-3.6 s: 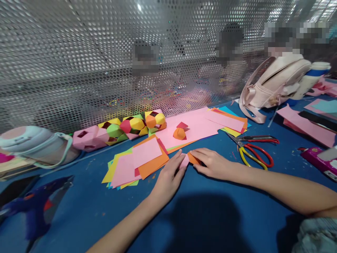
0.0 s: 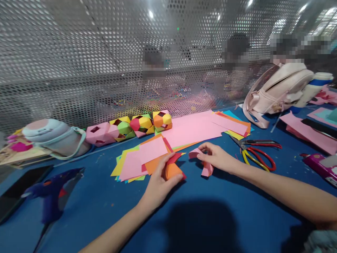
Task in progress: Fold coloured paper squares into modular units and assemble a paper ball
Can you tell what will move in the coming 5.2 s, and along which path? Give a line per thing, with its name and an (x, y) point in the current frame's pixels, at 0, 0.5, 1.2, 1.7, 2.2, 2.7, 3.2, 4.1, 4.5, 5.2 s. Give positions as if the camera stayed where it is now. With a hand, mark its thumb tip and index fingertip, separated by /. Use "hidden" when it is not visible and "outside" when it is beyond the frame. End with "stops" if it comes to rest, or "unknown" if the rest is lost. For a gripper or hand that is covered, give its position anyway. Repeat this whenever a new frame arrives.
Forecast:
pink and orange origami module: (203, 161) (202, 171) (202, 172) (199, 168) (199, 164) (198, 166) (195, 171) (194, 171) stops
red and orange origami module: (173, 167) (174, 185) (176, 186) (170, 182) (169, 182) (170, 183) (170, 183) (171, 182) (172, 181) (174, 180)
left hand: (181, 172)/(175, 154) (183, 195)/(177, 171) (181, 201)/(186, 179) (176, 196)/(176, 173) (175, 198)/(172, 173) (176, 199)/(173, 173) (176, 199)/(171, 171) (175, 195)/(174, 170) (177, 191)/(173, 167) (179, 189)/(175, 165)
right hand: (197, 156)/(197, 153) (207, 185)/(195, 156) (211, 186)/(192, 162) (206, 185)/(192, 155) (203, 183)/(194, 151) (202, 184)/(192, 155) (201, 190)/(191, 159) (201, 188)/(188, 158) (197, 189)/(188, 158) (193, 186)/(189, 157)

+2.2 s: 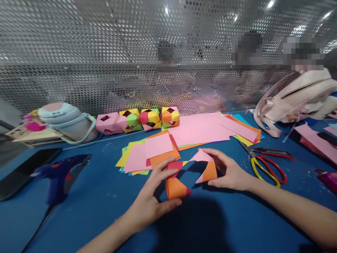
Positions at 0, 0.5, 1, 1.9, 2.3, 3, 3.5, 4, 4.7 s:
pink and orange origami module: (206, 167) (205, 168) (202, 173) (200, 173) (198, 173) (198, 172) (195, 176) (192, 182) (193, 186)
left hand: (179, 198)/(178, 172) (179, 199)/(179, 172) (180, 199)/(178, 170) (179, 195)/(180, 169) (181, 192)/(180, 166) (184, 189)/(181, 163) (179, 184)/(180, 162) (178, 181)/(181, 166) (180, 184)/(183, 168)
right hand: (209, 187)/(202, 152) (208, 188)/(200, 156) (206, 194)/(199, 160) (207, 192)/(195, 158) (202, 192)/(195, 158) (198, 189)/(196, 157) (197, 186)/(194, 159) (194, 196)/(189, 167) (195, 207)/(190, 169)

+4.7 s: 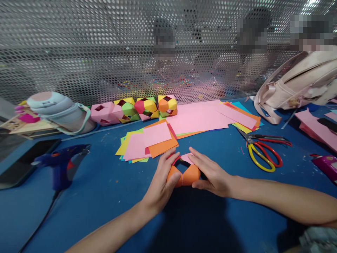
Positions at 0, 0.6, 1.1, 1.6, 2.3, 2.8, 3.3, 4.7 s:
pink and orange origami module: (191, 171) (194, 164) (195, 162) (194, 162) (194, 163) (196, 154) (193, 116) (190, 117)
red and orange origami module: (175, 173) (178, 167) (180, 165) (180, 165) (179, 166) (180, 158) (183, 115) (181, 115)
left hand: (178, 169)/(181, 155) (184, 175)/(180, 152) (181, 178)/(180, 152) (178, 171)/(179, 152) (177, 173)/(180, 153) (171, 162)/(173, 146) (175, 162)/(181, 155) (135, 139)/(138, 133)
right hand: (193, 189)/(188, 155) (196, 168)/(190, 148) (199, 178)/(192, 145) (199, 173)/(192, 145) (198, 176)/(191, 146) (199, 169)/(195, 137) (191, 122)/(197, 107) (153, 139)/(157, 144)

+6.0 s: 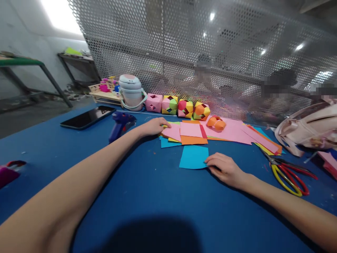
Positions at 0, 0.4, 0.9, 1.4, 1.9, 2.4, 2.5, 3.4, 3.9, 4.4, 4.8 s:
blue paper square: (194, 157) (204, 156) (214, 167) (212, 162) (211, 166) stops
left hand: (163, 128)/(170, 129) (188, 132)/(190, 133) (200, 167)/(215, 166) (203, 153)/(208, 147) (200, 155)/(206, 152) (199, 154)/(203, 158) stops
right hand: (209, 167)/(206, 169) (218, 159)/(220, 165) (227, 149)/(225, 154) (220, 153)/(221, 152) (222, 162)/(219, 165) (221, 171)/(219, 175) (221, 170)/(220, 176) (221, 172)/(220, 178) stops

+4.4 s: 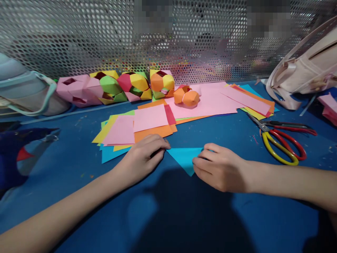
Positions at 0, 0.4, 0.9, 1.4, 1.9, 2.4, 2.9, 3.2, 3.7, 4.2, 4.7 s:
blue paper square: (186, 158) (186, 158) (186, 158) (187, 158) (186, 158) (185, 156) (176, 157) (189, 156) (187, 156) (189, 158) (192, 158)
left hand: (163, 149)/(171, 151) (164, 148)/(171, 150) (163, 150)/(173, 151) (187, 173)/(183, 162) (173, 160)/(175, 158) (200, 195)/(197, 178) (202, 197)/(195, 186) (204, 197)/(196, 181) (198, 178)/(201, 161) (186, 167)/(174, 157) (185, 159)/(181, 151)
right hand: (199, 170)/(201, 172) (199, 170)/(201, 172) (200, 174)/(202, 174) (201, 175)/(202, 175) (200, 175)/(202, 175) (199, 169)/(198, 172) (189, 160)/(176, 158) (221, 159)/(208, 155) (207, 162)/(194, 154) (205, 161)/(199, 150) (203, 147)/(199, 147)

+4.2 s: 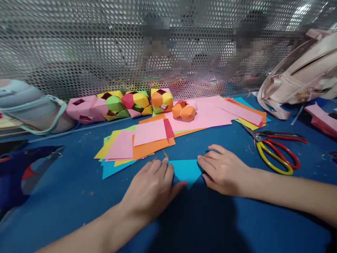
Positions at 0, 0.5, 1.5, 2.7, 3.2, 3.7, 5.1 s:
blue paper square: (186, 171) (189, 171) (191, 165) (189, 178) stops
left hand: (184, 180)/(173, 170) (182, 172)/(179, 164) (174, 160)/(175, 156) (170, 165)/(178, 159) stops
right hand: (202, 173)/(197, 162) (200, 159)/(196, 159) (203, 157)/(192, 139) (200, 176)/(197, 178) (198, 180)/(195, 178) (198, 185)/(202, 185) (202, 188)/(203, 188)

